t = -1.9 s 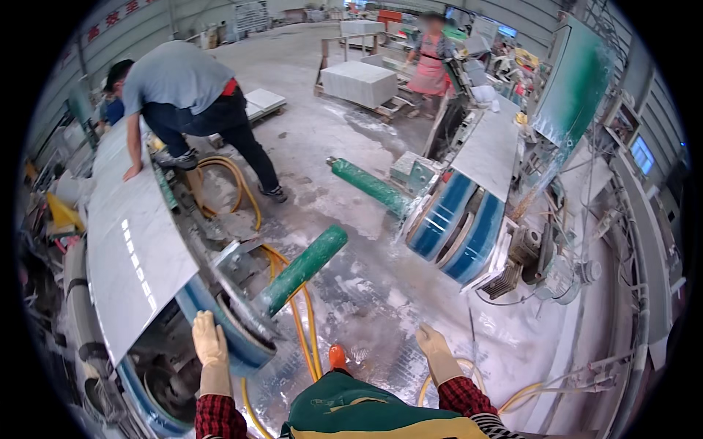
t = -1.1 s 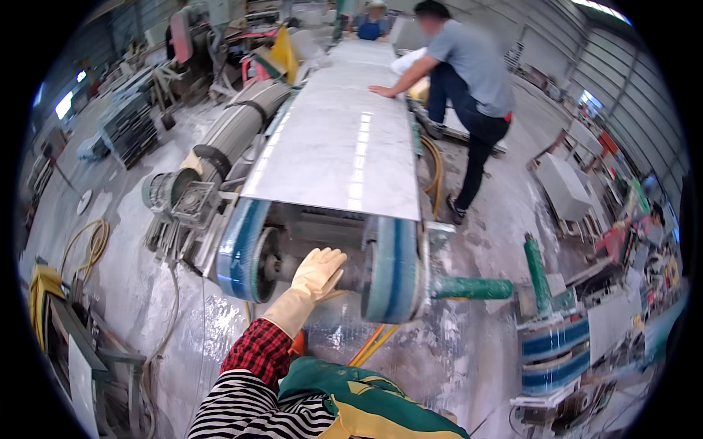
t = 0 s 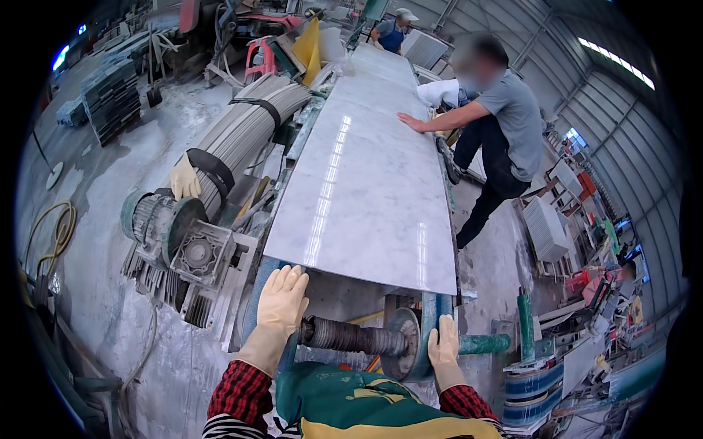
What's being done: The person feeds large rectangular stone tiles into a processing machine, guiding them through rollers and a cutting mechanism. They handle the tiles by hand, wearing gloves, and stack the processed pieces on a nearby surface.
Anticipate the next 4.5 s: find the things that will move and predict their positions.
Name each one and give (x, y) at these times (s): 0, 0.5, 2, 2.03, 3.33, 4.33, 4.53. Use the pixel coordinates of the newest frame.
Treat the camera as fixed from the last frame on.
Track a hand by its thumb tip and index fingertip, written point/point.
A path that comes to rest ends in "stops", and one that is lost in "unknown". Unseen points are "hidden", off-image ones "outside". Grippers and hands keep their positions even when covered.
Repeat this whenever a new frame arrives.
left hand: (305, 300)/(306, 276) (305, 302)/(306, 279) (311, 309)/(307, 288) (311, 309)/(306, 289) (362, 301)/(378, 271) (361, 287)/(377, 270) (363, 285)/(378, 269)
right hand: (434, 331)/(443, 316) (434, 335)/(444, 321) (444, 336)/(453, 324) (443, 336)/(453, 324) (425, 335)/(425, 325) stops

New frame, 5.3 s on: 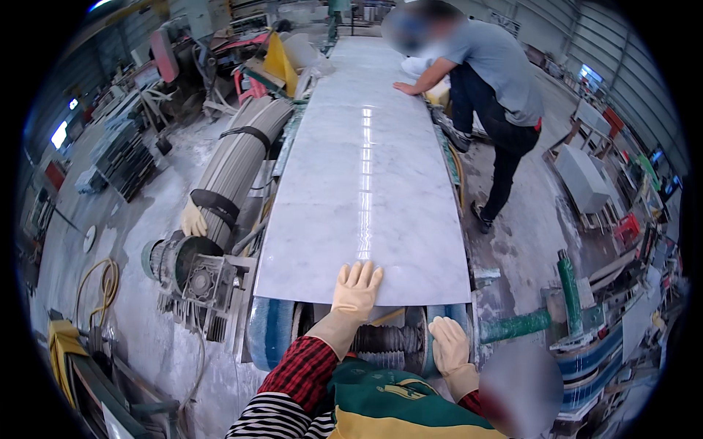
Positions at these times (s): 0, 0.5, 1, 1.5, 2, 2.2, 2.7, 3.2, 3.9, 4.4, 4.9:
white marble tile: (365, 252) (365, 252) (366, 259) (377, 235) (367, 233) (363, 232) (376, 246) (361, 250) (380, 229) (380, 234) (362, 285)
left hand: (372, 289)/(380, 269) (370, 291)/(380, 270) (365, 292)/(375, 272) (339, 272)/(357, 248) (323, 277)/(345, 238) (306, 275)/(340, 237) (347, 277)/(356, 250) (299, 336)/(299, 323) (301, 337)/(302, 319) (300, 330)/(296, 302) (281, 323)/(291, 319)
right hand: (437, 340)/(435, 326) (437, 342)/(434, 327) (435, 345)/(432, 331) (430, 348)/(431, 332) (423, 354)/(426, 336) (426, 355)/(428, 337) (357, 303)/(354, 295) (415, 273)/(408, 279) (447, 260)/(436, 263) (445, 263)/(438, 263) (407, 325)/(402, 322)

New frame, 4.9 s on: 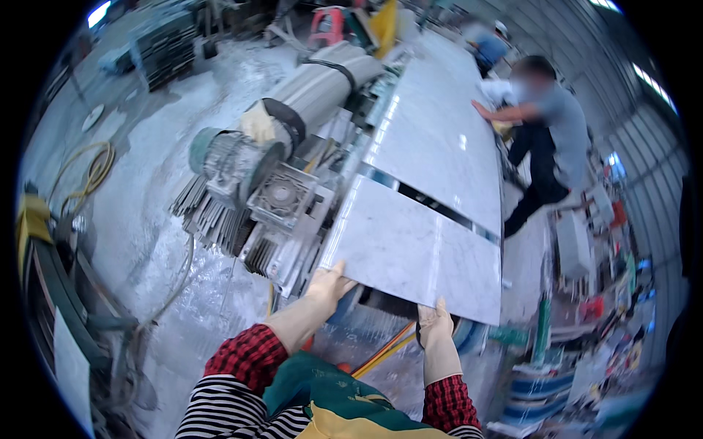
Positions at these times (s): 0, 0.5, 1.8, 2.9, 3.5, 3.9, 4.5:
white marble tile: (417, 250) (402, 302) (523, 341) (521, 395) (545, 393) (550, 390) (560, 387)
left hand: (342, 264)/(345, 263) (293, 338)/(287, 342) (512, 307)/(498, 302) (527, 368)/(513, 368) (541, 388)/(550, 380) (518, 399)/(527, 397) (534, 392)/(543, 391)
right hand: (442, 298)/(435, 294) (391, 345)/(380, 352) (512, 374)/(506, 369) (490, 431)/(486, 423) (508, 430)/(500, 427) (510, 418)/(519, 421) (530, 406)/(539, 404)

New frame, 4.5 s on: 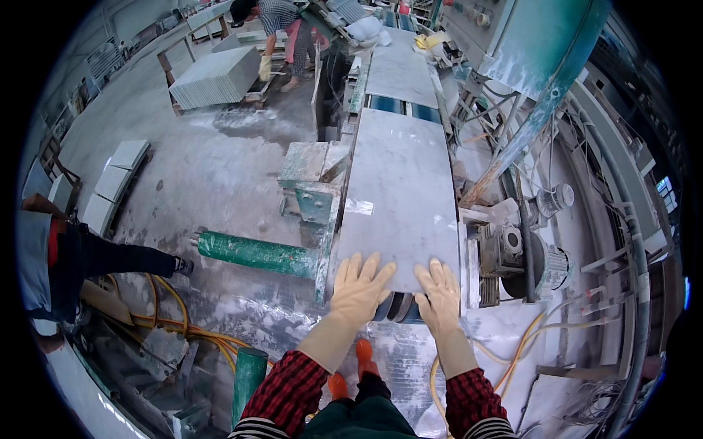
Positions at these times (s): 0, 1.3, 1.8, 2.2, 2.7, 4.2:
white marble tile: (399, 198) (405, 154) (410, 153) (414, 148) (398, 148) (403, 139)
left hand: (386, 291)/(392, 266) (391, 237)/(400, 214) (392, 232)/(399, 210) (376, 251)/(374, 224) (382, 240)/(382, 212) (385, 211)/(389, 187)
right hand: (417, 296)/(421, 271) (420, 243)/(421, 217) (432, 230)/(443, 211) (404, 224)/(402, 198) (406, 217)/(406, 191) (399, 206)/(400, 181)

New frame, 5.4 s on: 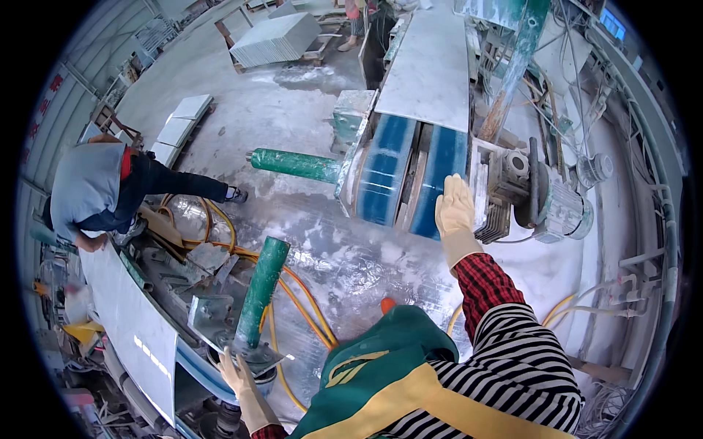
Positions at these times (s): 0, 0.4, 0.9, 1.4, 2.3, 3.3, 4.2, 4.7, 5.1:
white marble tile: (148, 353) (148, 353) (148, 353) (148, 353) (161, 365) (154, 351) (153, 351) (157, 355) (154, 370)
left hand: (239, 357)/(227, 348) (251, 395)/(239, 386) (289, 435)/(284, 431) outside (194, 392)/(170, 380) (164, 395)/(155, 377) (164, 409)/(146, 380) (166, 409)/(152, 382) (163, 398)/(154, 378)
right hand: (442, 197)/(450, 178) (401, 263)/(410, 242) (293, 333)/(279, 319) (229, 385)/(213, 376) (214, 385)/(202, 376) (213, 388)/(203, 381) (215, 389)/(204, 381) (214, 389)/(207, 384) (169, 385)/(171, 378)

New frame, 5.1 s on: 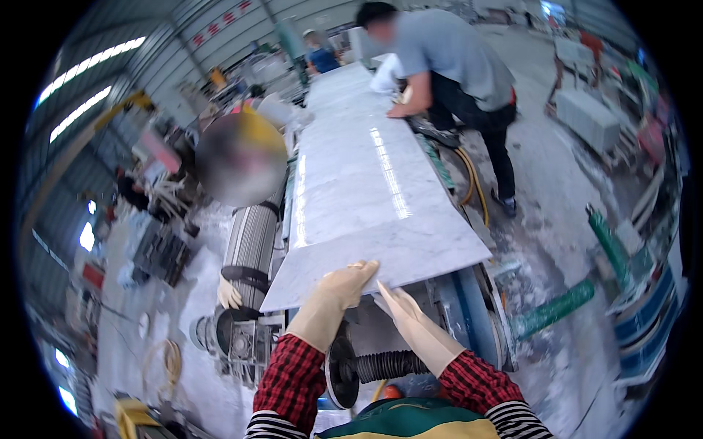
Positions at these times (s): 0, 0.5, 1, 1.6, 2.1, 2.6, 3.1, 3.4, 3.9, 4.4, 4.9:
white marble tile: (373, 255) (360, 264) (376, 242) (378, 234) (376, 243) (379, 253) (345, 291) (352, 338) (386, 358) (367, 361) (377, 365)
left hand: (353, 289)/(372, 264) (340, 348)/(339, 335) (345, 348)/(343, 338) (345, 349)/(343, 340) (340, 351)/(337, 345) (340, 355)/(338, 348) (317, 327)/(331, 322) (329, 373)/(344, 370) (365, 429)/(362, 411) (395, 398)/(393, 379) (396, 389)/(398, 368)
right hand: (385, 288)/(385, 283) (414, 270)/(415, 273) (424, 245)/(419, 249) (432, 240)/(424, 244) (427, 251)/(422, 260) (427, 261)/(422, 274) (425, 298)/(420, 304) (434, 343)/(428, 346) (450, 374)/(440, 379) (433, 389)/(448, 390) (298, 319)/(299, 297)

